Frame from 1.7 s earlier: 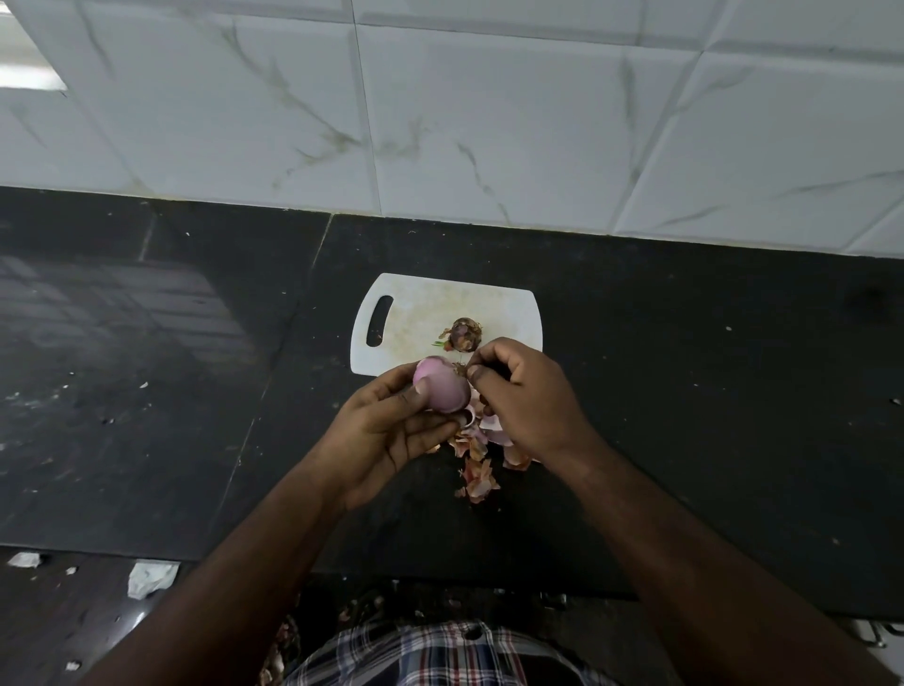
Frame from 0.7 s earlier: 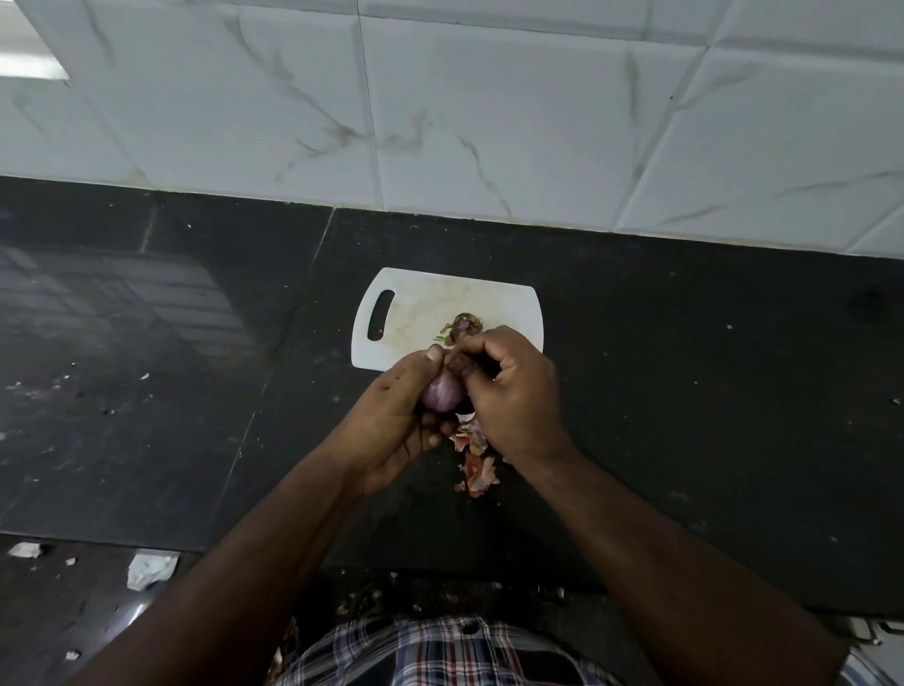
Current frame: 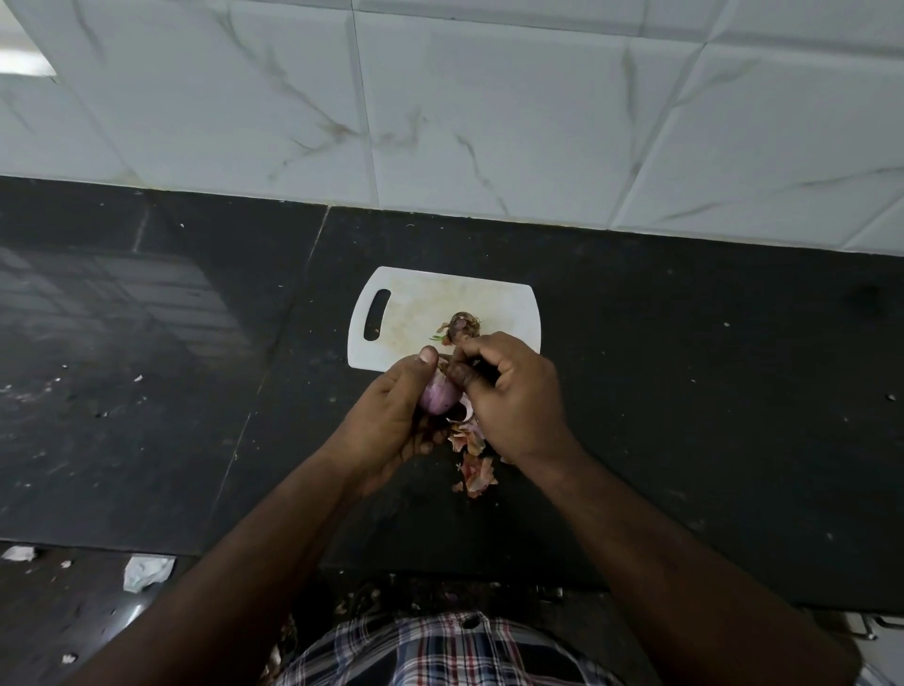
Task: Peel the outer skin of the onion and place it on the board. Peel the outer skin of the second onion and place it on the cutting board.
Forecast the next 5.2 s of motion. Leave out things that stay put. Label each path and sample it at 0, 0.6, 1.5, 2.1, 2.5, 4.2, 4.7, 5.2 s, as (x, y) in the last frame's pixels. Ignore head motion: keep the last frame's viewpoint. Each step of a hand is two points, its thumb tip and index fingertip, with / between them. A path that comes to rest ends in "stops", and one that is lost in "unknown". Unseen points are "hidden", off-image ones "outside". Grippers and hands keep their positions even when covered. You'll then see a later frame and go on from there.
larger pale purple onion: (439, 390) (433, 390) (431, 377) (403, 376) (401, 364) (406, 341) (406, 341) hidden
left hand: (433, 350)/(454, 382) (423, 353)/(450, 362) (451, 402)/(440, 346) (431, 377)/(416, 353) (427, 361)/(399, 333) unknown
right hand: (457, 363)/(451, 354) (452, 379)/(442, 358) (459, 371)/(459, 368) (491, 368)/(491, 362) (502, 354)/(492, 356) unknown

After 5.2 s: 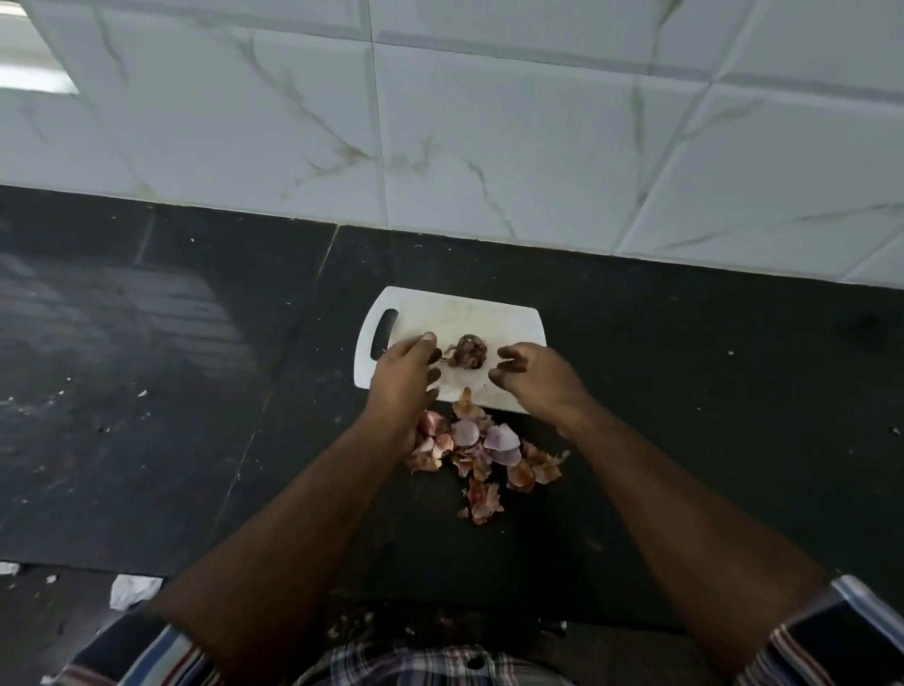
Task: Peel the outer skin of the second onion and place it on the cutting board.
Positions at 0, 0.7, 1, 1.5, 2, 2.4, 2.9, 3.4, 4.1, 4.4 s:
small sprouted red onion: (469, 352) (476, 330) (468, 347) (469, 377) (464, 394) (442, 390) (440, 384) (457, 369) (453, 365) (451, 360)
left hand: (433, 334)/(441, 337) (455, 352)/(454, 345) (457, 365)/(467, 344) (459, 386)/(472, 357) (456, 398)/(465, 356) (446, 396)/(449, 351) (443, 385)/(446, 345) (451, 367)/(468, 346) (445, 362)/(455, 346) (443, 357)/(456, 344)
right hand: (489, 371)/(498, 351) (459, 358)/(470, 316) (475, 353)/(477, 325) (477, 363)/(474, 346) (474, 367)/(472, 364) (475, 362)/(470, 350) (480, 368)/(463, 350) (490, 350)/(474, 342) (474, 357)/(458, 343) (477, 344)/(464, 339)

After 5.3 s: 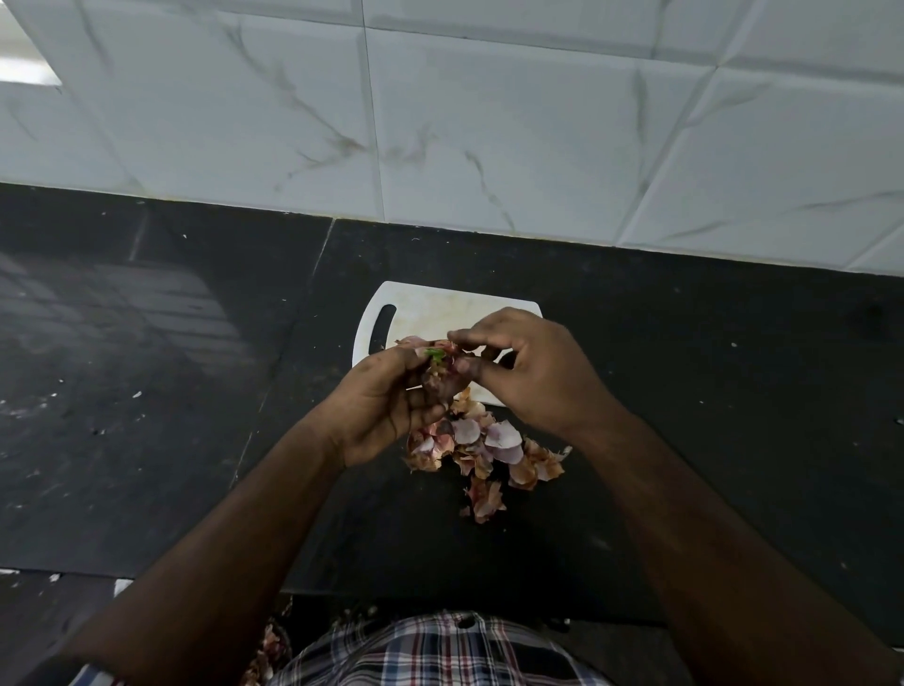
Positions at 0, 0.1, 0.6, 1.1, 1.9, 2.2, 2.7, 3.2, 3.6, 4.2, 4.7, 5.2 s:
left hand: (428, 356)/(448, 349) (430, 354)/(450, 357) (455, 380)/(459, 354) (470, 378)/(470, 353) (461, 389)/(469, 358) (453, 388)/(458, 357) (445, 402)/(456, 354) (455, 407)/(462, 354) (458, 407)/(464, 359) (453, 389)/(452, 357) (451, 408)/(457, 369) (452, 405)/(460, 363)
right hand: (459, 360)/(448, 331) (463, 358)/(450, 339) (473, 350)/(462, 336) (479, 339)/(469, 332) (470, 365)/(463, 348) (480, 366)/(467, 359) (455, 373)/(462, 356) (462, 377)/(466, 360) (475, 377)/(472, 365) (479, 379)/(471, 372) (463, 397)/(456, 357) (462, 383)/(458, 357)

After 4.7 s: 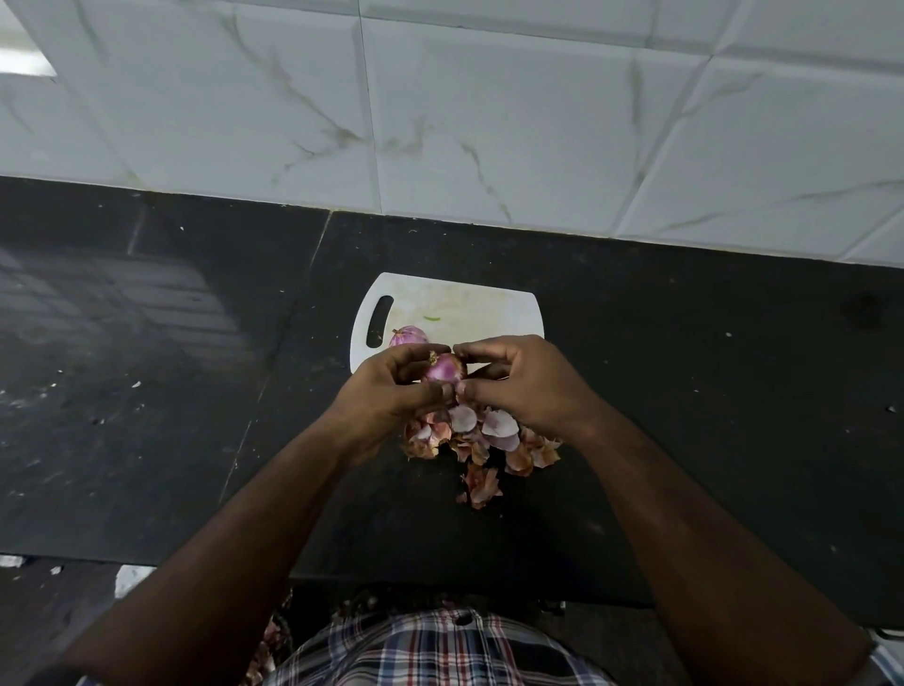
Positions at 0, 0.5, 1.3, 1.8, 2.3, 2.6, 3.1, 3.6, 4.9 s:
small sprouted red onion: (445, 371) (452, 369) (450, 377) (451, 377) (455, 382) (456, 380) (458, 386) (456, 391) (437, 381)
left hand: (447, 394)/(453, 356) (449, 391)/(457, 350) (452, 398)/(459, 350) (451, 400)/(454, 362) (448, 401)/(458, 357) (454, 394)/(460, 353) (458, 406)/(462, 360) (448, 409)/(458, 362) (431, 406)/(450, 353)
right hand: (459, 383)/(452, 344) (458, 369)/(454, 343) (469, 379)/(460, 353) (465, 376)/(455, 355) (478, 379)/(461, 359) (471, 386)/(459, 357) (479, 374)/(463, 365) (481, 369)/(470, 368) (479, 379)/(478, 352)

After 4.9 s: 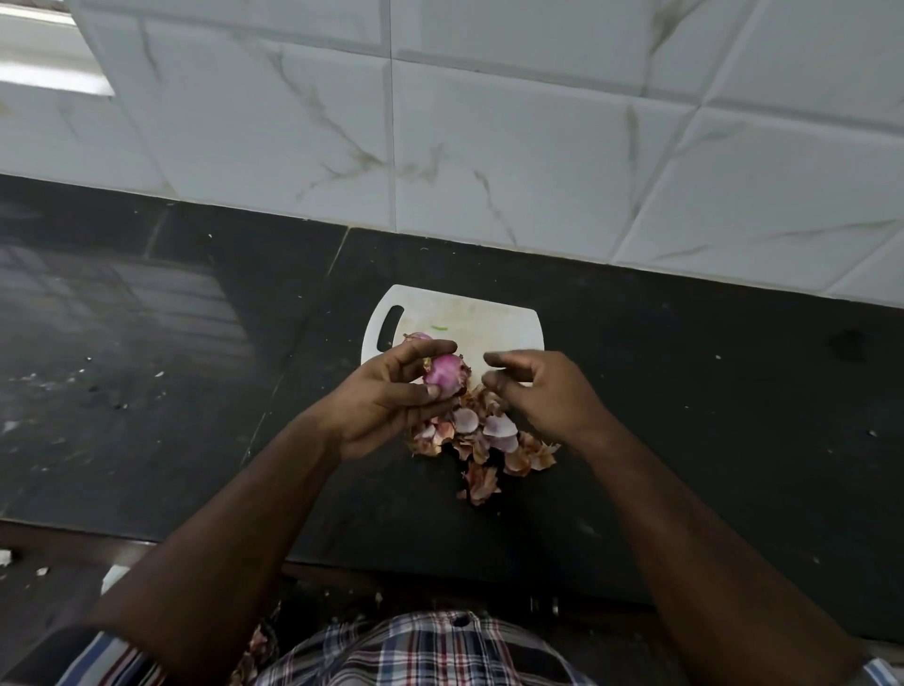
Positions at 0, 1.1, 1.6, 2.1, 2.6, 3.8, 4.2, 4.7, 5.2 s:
left hand: (440, 397)/(459, 351) (456, 398)/(455, 359) (458, 400)/(460, 354) (458, 403)/(458, 352) (457, 396)/(459, 352) (449, 400)/(458, 354) (450, 396)/(455, 349) (453, 393)/(472, 356) (444, 382)/(453, 342)
right hand: (484, 377)/(484, 354) (490, 379)/(488, 366) (476, 372)/(468, 361) (465, 368)/(458, 359) (478, 362)/(476, 364) (462, 379)/(458, 346) (465, 364)/(468, 346) (453, 371)/(470, 348) (488, 359)/(485, 341)

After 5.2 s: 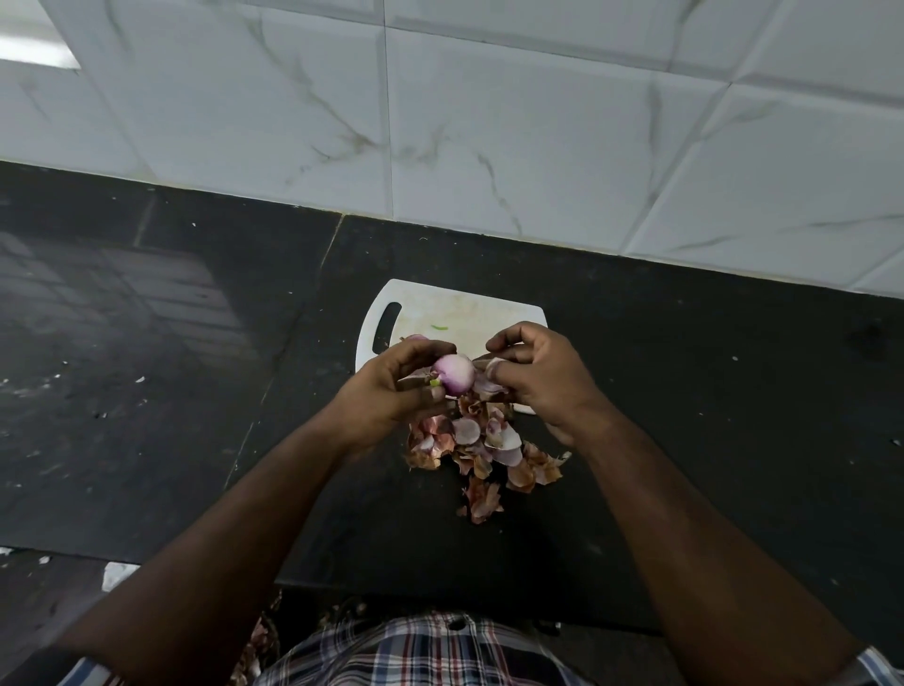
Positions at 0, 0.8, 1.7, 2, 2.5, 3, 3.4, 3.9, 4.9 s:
small sprouted red onion: (453, 373) (438, 373) (439, 379) (428, 376) (443, 375) (448, 378) (444, 377) (447, 392) (444, 397)
left hand: (443, 398)/(452, 355) (438, 376)/(448, 354) (433, 364)/(449, 375) (426, 347)/(444, 363) (439, 365)/(456, 359) (442, 364)/(458, 355) (446, 373)/(458, 353) (452, 395)/(463, 373) (443, 401)/(462, 377)
right hand: (491, 372)/(488, 353) (476, 402)/(469, 383) (448, 398)/(461, 386) (456, 406)/(463, 372) (438, 382)/(448, 355) (461, 368)/(459, 353) (461, 378)/(458, 360) (475, 382)/(460, 370) (465, 400)/(462, 400)

